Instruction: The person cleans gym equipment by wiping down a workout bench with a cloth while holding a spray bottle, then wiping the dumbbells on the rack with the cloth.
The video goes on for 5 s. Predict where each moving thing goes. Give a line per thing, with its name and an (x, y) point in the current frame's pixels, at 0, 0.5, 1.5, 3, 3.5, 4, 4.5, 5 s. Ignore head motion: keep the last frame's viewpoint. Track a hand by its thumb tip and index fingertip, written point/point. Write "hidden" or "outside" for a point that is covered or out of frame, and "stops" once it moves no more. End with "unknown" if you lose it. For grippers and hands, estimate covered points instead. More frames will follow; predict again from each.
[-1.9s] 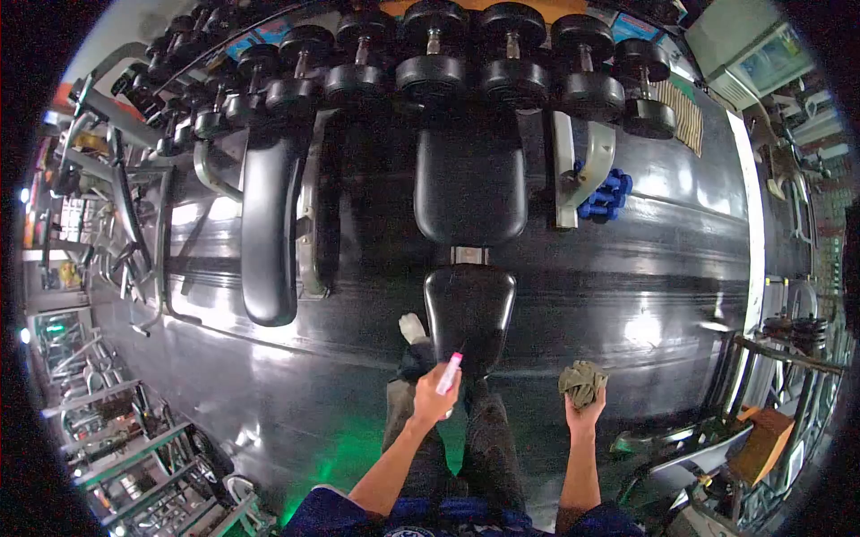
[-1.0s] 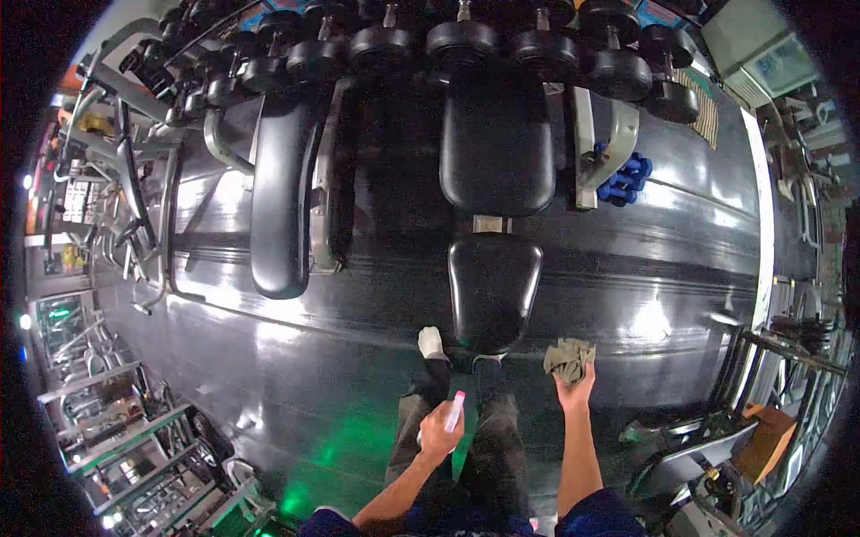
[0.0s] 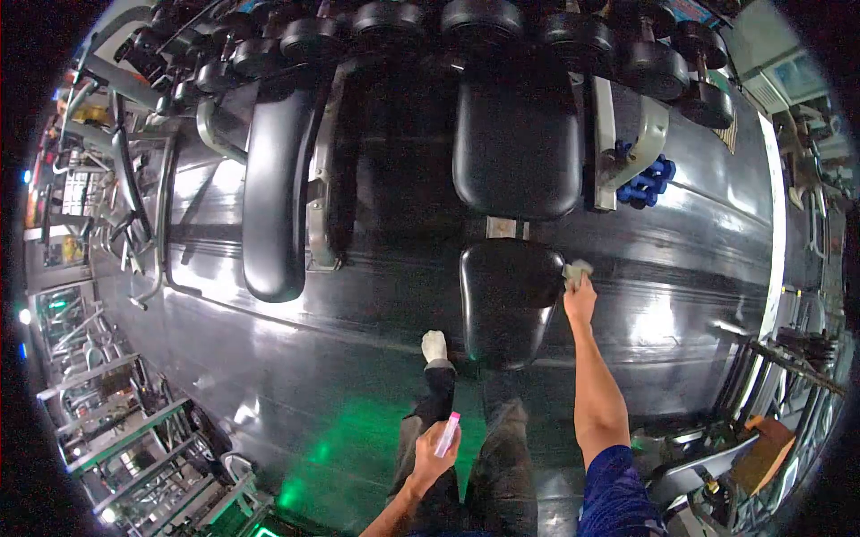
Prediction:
olive green cloth: (576, 273) (455, 250) (513, 374) (495, 285) (501, 275) (547, 300) (481, 303) (528, 311)
spray bottle with pink nozzle: (445, 440) (453, 431) (436, 436) (419, 428) (423, 432) (420, 436) stops
left hand: (458, 432)/(455, 429) (465, 418)/(462, 417) (449, 426)/(445, 424) (433, 418)/(429, 417) (439, 421)/(435, 421) (434, 426)/(431, 423) (436, 429)/(433, 426) (430, 433)/(425, 430)
right hand: (570, 286)/(576, 271) (451, 264)/(443, 261) (520, 371)/(524, 363) (506, 310)/(490, 301) (489, 301)/(487, 281) (546, 324)/(544, 305) (485, 328)/(471, 317) (517, 334)/(519, 313)

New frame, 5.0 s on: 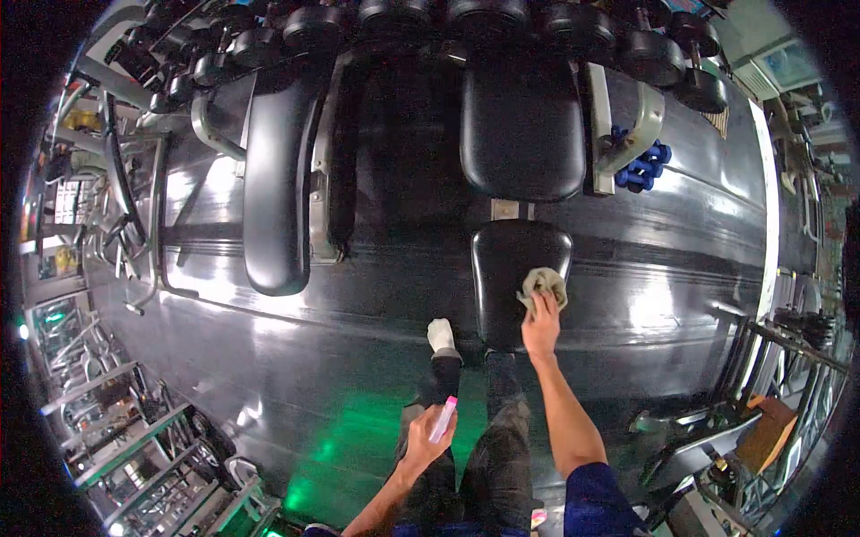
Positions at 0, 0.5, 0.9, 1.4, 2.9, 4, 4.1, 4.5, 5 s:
olive green cloth: (543, 289) (492, 301) (513, 277) (510, 266) (519, 305) (576, 301) (572, 279) (539, 374) (637, 412)
spray bottle with pink nozzle: (441, 426) (445, 425) (440, 426) (439, 426) (439, 425) (472, 422) (476, 424) (486, 427) (519, 495)
left hand: (454, 416)/(449, 414) (457, 416)/(454, 412) (453, 416)/(449, 413) (452, 418)/(449, 413) (453, 415)/(449, 411) (485, 414)/(482, 409) (492, 415)/(487, 412) (501, 417)/(495, 414) (552, 480)/(546, 469)
right hand: (533, 312)/(534, 291) (495, 325)/(485, 313) (531, 273)/(545, 252) (512, 281)/(514, 257) (524, 315)/(516, 307) (580, 303)/(584, 294) (576, 286)/(581, 276) (543, 371)/(545, 365) (657, 407)/(640, 394)

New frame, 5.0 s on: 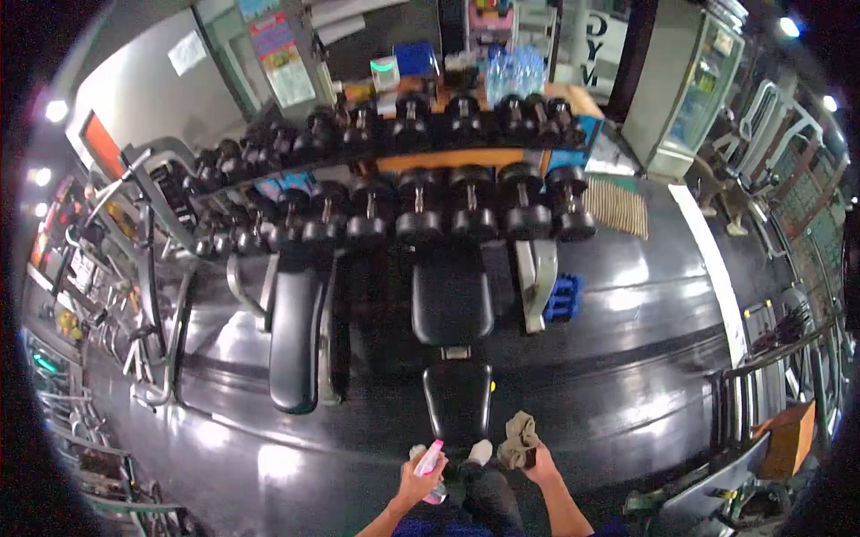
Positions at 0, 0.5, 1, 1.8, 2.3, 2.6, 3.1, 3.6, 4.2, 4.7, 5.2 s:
olive green cloth: (519, 440) (523, 463) (515, 423) (591, 261) (587, 235) (573, 220) (513, 170) (508, 160) (506, 92) (465, 68) (477, 88)
spray bottle with pink nozzle: (429, 471) (408, 495) (400, 461) (495, 283) (477, 249) (464, 207) (423, 151) (426, 115) (447, 93) (449, 96) (463, 115)
left hand: (445, 460)/(443, 457) (427, 486)/(426, 480) (414, 449)/(412, 444) (499, 269)/(499, 271) (478, 235)/(475, 236) (468, 196)/(466, 195) (431, 144)/(430, 145) (435, 107)/(435, 110) (455, 82)/(452, 85) (458, 87)/(456, 90) (471, 106)/(469, 112)
right hand: (531, 433)/(519, 429) (543, 454)/(523, 448) (532, 413)/(515, 406) (603, 249)/(588, 247) (600, 226)/(586, 223) (587, 208)/(570, 209) (530, 164)/(514, 164) (521, 156)/(508, 158) (516, 87)/(509, 89) (468, 72)/(468, 68) (477, 89)/(479, 88)

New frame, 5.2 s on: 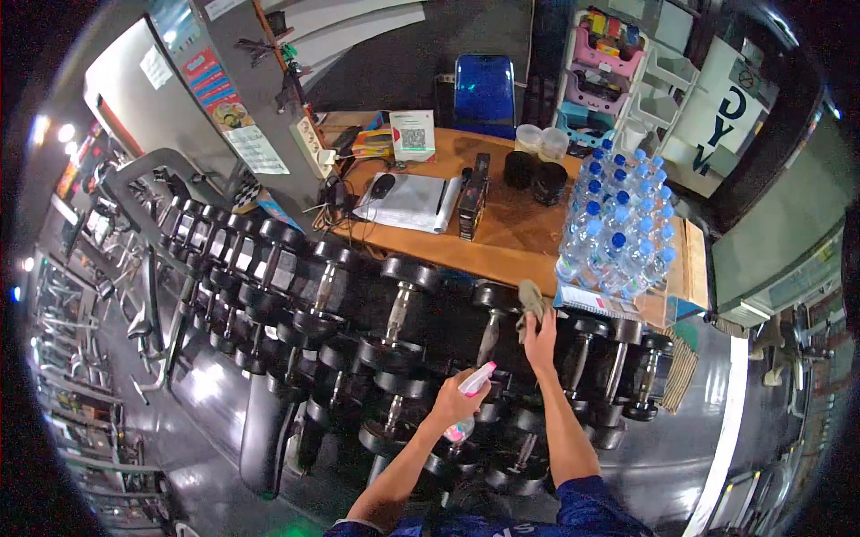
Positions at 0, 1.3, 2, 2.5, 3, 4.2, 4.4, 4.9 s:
olive green cloth: (531, 305) (516, 279) (501, 270) (483, 277) (516, 339) (521, 330) (543, 375) (531, 435)
spray bottle with pink nozzle: (466, 401) (467, 401) (469, 400) (468, 403) (462, 406) (377, 466) (366, 456) (408, 417)
left hand: (490, 384)/(485, 380) (488, 387)/(484, 379) (488, 386)/(485, 374) (489, 387)/(483, 375) (481, 393)/(480, 387) (393, 462)/(395, 458) (384, 453)/(387, 450) (430, 406)/(429, 405)
right hand: (528, 313)/(536, 302) (515, 287)/(513, 281) (503, 268)/(499, 260) (489, 282)/(486, 275) (528, 334)/(521, 329) (536, 327)/(529, 315) (556, 382)/(550, 365) (548, 440)/(542, 425)

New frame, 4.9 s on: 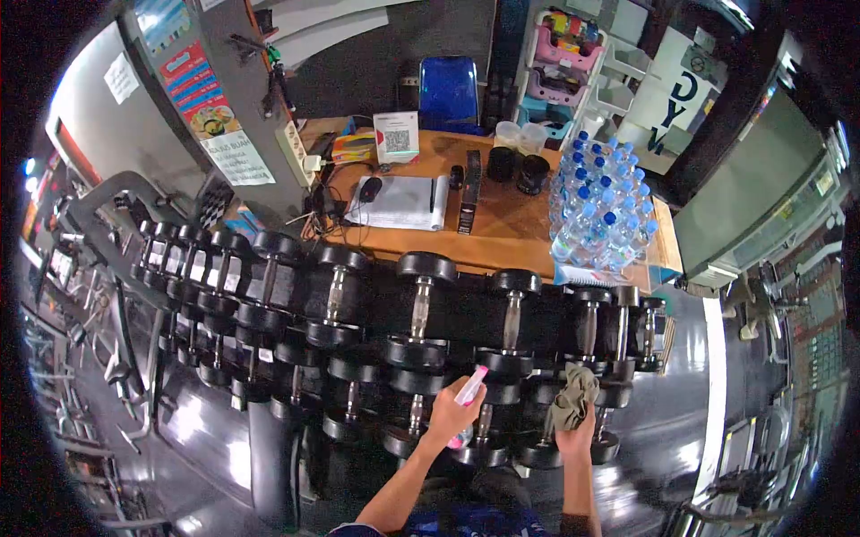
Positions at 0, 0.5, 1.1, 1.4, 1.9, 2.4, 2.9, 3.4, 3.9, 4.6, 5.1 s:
olive green cloth: (572, 397) (575, 343) (502, 342) (499, 312) (475, 349) (542, 338) (488, 334) (510, 362) (491, 359) (538, 358) (526, 363)
spray bottle with pink nozzle: (464, 405) (490, 382) (469, 446) (476, 446) (483, 438) (474, 440) (471, 452) (438, 460) (418, 479) (464, 497) (474, 494)
left hand: (484, 390)/(480, 390) (506, 359)/(498, 358) (481, 428)/(475, 427) (490, 429)/(483, 425) (498, 422)/(492, 420) (489, 423)/(485, 420) (487, 434)/(483, 430) (455, 449)/(452, 443) (434, 469)/(433, 463) (477, 480)/(475, 474) (486, 480)/(483, 474)
right hand: (589, 398)/(580, 386) (583, 346)/(578, 336) (525, 349)/(508, 349) (516, 327)/(500, 328) (489, 349)/(477, 346) (545, 335)/(537, 333) (505, 341)/(491, 339) (537, 381)/(520, 377) (478, 382)/(475, 373) (534, 377)/(536, 364) (534, 381)/(527, 372)

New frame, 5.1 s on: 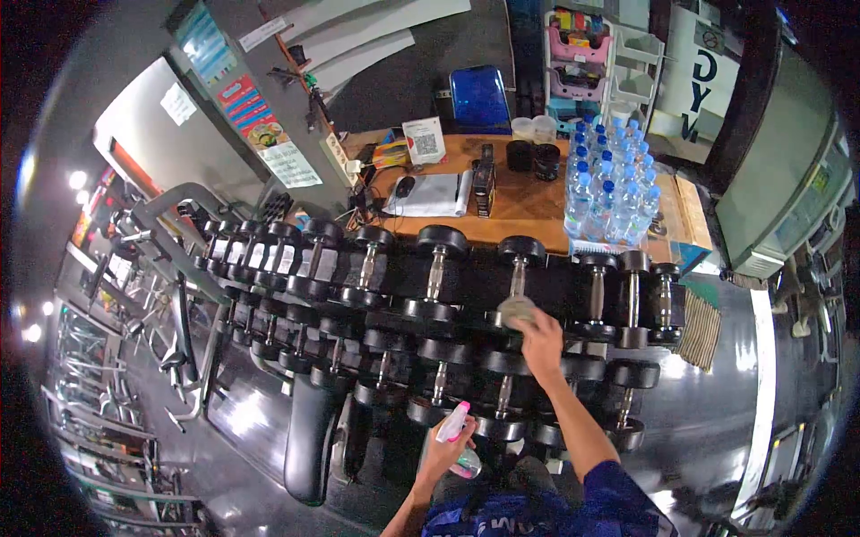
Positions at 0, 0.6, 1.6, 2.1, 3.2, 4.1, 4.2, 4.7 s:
olive green cloth: (517, 313) (512, 344) (579, 347) (573, 416) (486, 355) (534, 350) (520, 351) hidden
spray bottle with pink nozzle: (460, 439) (461, 446) (457, 454) (470, 440) (471, 455) stops
left hand: (472, 425)/(471, 420) (476, 432)/(476, 425) (472, 437)/(472, 433) (481, 422)/(476, 424) (480, 439)/(479, 441) stops
right hand: (526, 332)/(518, 321) (523, 339)/(519, 333) (594, 351)/(586, 341) (587, 414)/(576, 405) (483, 368)/(480, 362) (535, 363)/(534, 348) (525, 368)/(518, 353) (534, 344)/(537, 339)

